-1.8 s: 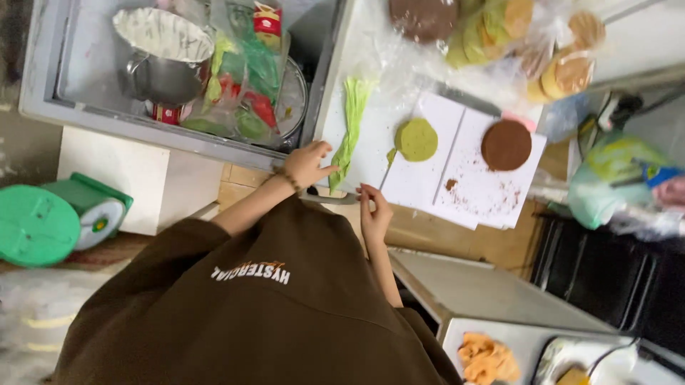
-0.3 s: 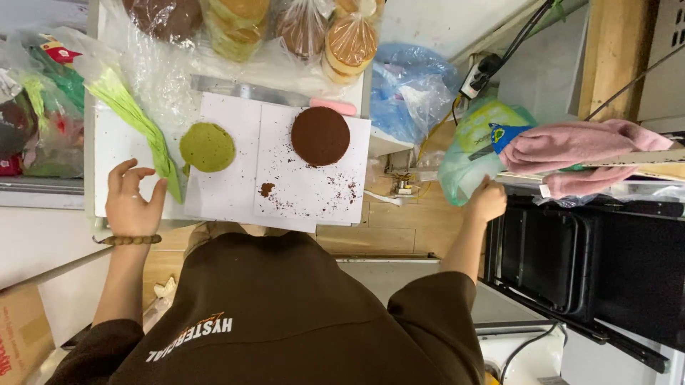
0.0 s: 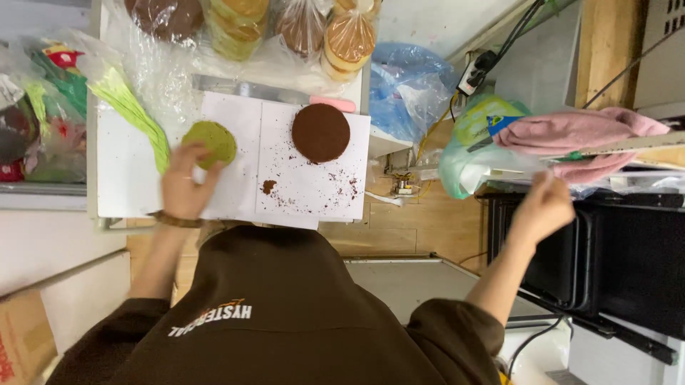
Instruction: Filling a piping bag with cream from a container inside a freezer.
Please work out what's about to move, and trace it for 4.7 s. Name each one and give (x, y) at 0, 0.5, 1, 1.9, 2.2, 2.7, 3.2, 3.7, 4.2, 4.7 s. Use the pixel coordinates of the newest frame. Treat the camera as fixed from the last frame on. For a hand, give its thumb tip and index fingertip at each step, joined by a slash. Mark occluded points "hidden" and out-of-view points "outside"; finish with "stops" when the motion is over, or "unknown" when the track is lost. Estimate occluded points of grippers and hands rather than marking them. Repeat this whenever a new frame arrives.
clear plastic piping bag: (508, 163) (357, 216) (273, 303) (264, 380) outside outside outside outside (101, 346) outside
left hand: (220, 163)/(209, 152) (326, 195)/(376, 224) (249, 284)/(256, 278) outside outside outside outside outside outside outside
right hand: (547, 172)/(538, 178) (409, 320)/(413, 320) (313, 361)/(336, 374) outside outside outside outside outside (86, 311)/(94, 281) outside

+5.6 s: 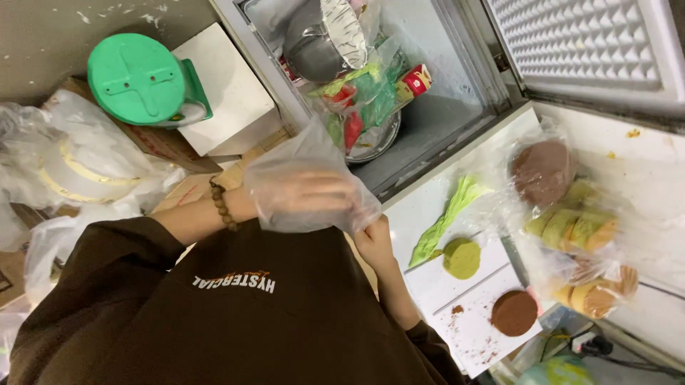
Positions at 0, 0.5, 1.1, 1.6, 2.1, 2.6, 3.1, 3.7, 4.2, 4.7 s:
clear plastic piping bag: (310, 187) (309, 180) (314, 164) (305, 181) (297, 145) (293, 145) (289, 179) (265, 146) (272, 139) (244, 141)
left hand: (327, 207)/(352, 206) (335, 215)/(358, 188) (331, 178)/(342, 147) (320, 212)/(341, 194) (337, 154)/(339, 134) (323, 138)/(324, 110) (315, 213)/(323, 179) (291, 165)/(291, 136) (283, 163)/(283, 129) (273, 163)/(278, 135)
right hand: (356, 220)/(353, 216) (328, 212)/(321, 207) (336, 187)/(332, 179) (334, 156)/(338, 149) (374, 136)/(393, 114) (358, 183)/(364, 183) (329, 202)/(310, 188) (362, 150)/(367, 147) (379, 149)/(383, 145) (362, 154)/(368, 156)

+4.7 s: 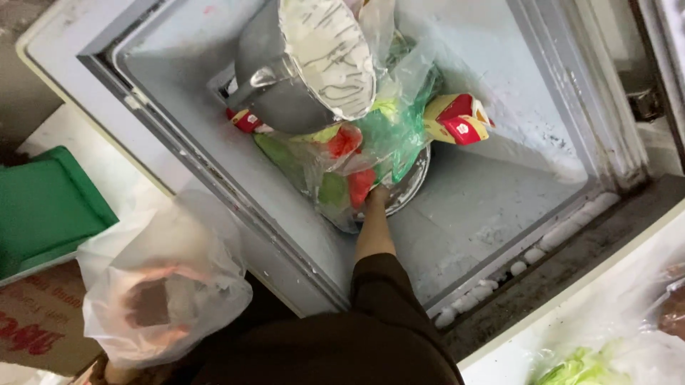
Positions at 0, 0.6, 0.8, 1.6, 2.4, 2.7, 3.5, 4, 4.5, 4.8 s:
clear plastic piping bag: (163, 280) (149, 277) (145, 282) (116, 296) hidden outside (1, 369) outside outside hidden
yellow-handled spatula: hidden (383, 186) (388, 188) (404, 211) outside outside (425, 220) hidden hidden hidden
white chest freezer lid: (666, 37) (666, 37) (666, 37) (666, 37) (666, 37) (666, 37) (666, 37) (666, 37) (482, 21) (347, 57)
left hand: (219, 302)/(226, 250) (163, 294)/(172, 252) (207, 281)/(212, 243) (191, 350)/(182, 271) unknown
right hand: (371, 189)/(378, 190) (388, 183)/(381, 183) (394, 186)/(387, 187) (391, 229)/(393, 233) outside outside (437, 234)/(447, 234) outside outside outside

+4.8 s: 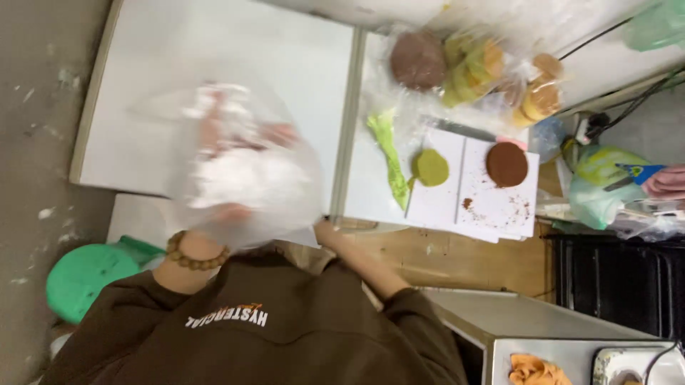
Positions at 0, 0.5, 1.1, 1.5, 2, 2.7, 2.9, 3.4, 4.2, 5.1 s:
clear plastic piping bag: (244, 166) (496, 265) outside (636, 381) outside outside outside outside outside outside
left hand: (343, 199)/(342, 145) (486, 273)/(518, 231) outside outside outside outside outside outside outside outside
right hand: (343, 215)/(340, 189) (608, 309)/(537, 282) outside/(551, 382) outside outside outside outside outside outside outside

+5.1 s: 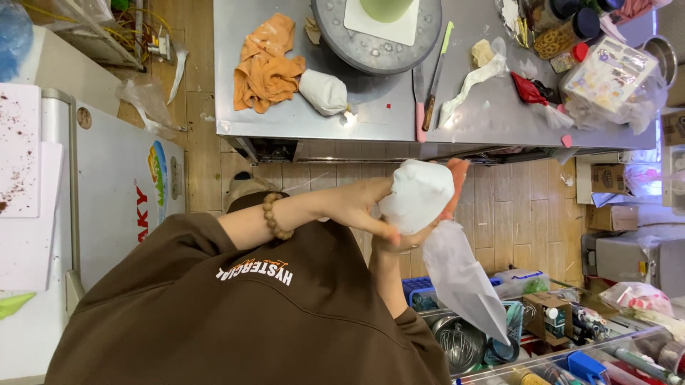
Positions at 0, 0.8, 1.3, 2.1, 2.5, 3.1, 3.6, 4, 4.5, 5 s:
clear plastic piping bag: (423, 203) (409, 212) (407, 207) (386, 180) (433, 205) (429, 196) (421, 193) (424, 200) (417, 193) (413, 195)
left hand: (392, 242)/(416, 199) (388, 250)/(412, 196) (388, 237)/(402, 209) (374, 189)/(392, 149) (411, 235)/(436, 205) (406, 230)/(427, 190) (397, 211)/(409, 179) (378, 217)/(385, 200) (396, 203)/(412, 174) (396, 221)/(406, 207)
right hand: (447, 213)/(444, 165) (454, 231)/(439, 190) (422, 253)/(457, 208) (385, 216)/(394, 180) (450, 218)/(472, 181) (458, 223)/(460, 178) (435, 233)/(468, 192) (463, 201)/(458, 160) (427, 209)/(442, 173) (438, 220)/(453, 179)

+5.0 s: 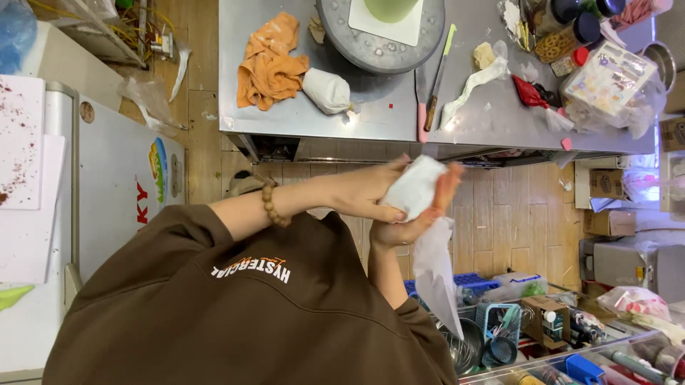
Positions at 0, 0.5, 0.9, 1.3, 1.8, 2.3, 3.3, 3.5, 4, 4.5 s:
clear plastic piping bag: (417, 192) (420, 208) (434, 223) (411, 192) (419, 189) (443, 201) (415, 212) (426, 212) (403, 207) (426, 206)
left hand: (400, 219)/(410, 205) (397, 240)/(413, 216) (363, 219)/(385, 189) (385, 220)/(394, 178) (403, 207)/(400, 163) (383, 174)/(383, 161) (390, 244)/(404, 220) (372, 244)/(388, 216) (376, 208)/(410, 175) (398, 227)/(417, 210)
right hand: (442, 217)/(457, 177) (477, 221)/(481, 174) (522, 217)/(486, 234) (470, 194)/(444, 196) (463, 179)/(445, 184) (531, 220)/(489, 224) (454, 216)/(469, 171) (464, 225)/(481, 180) (422, 229)/(438, 216) (442, 223)/(476, 184)

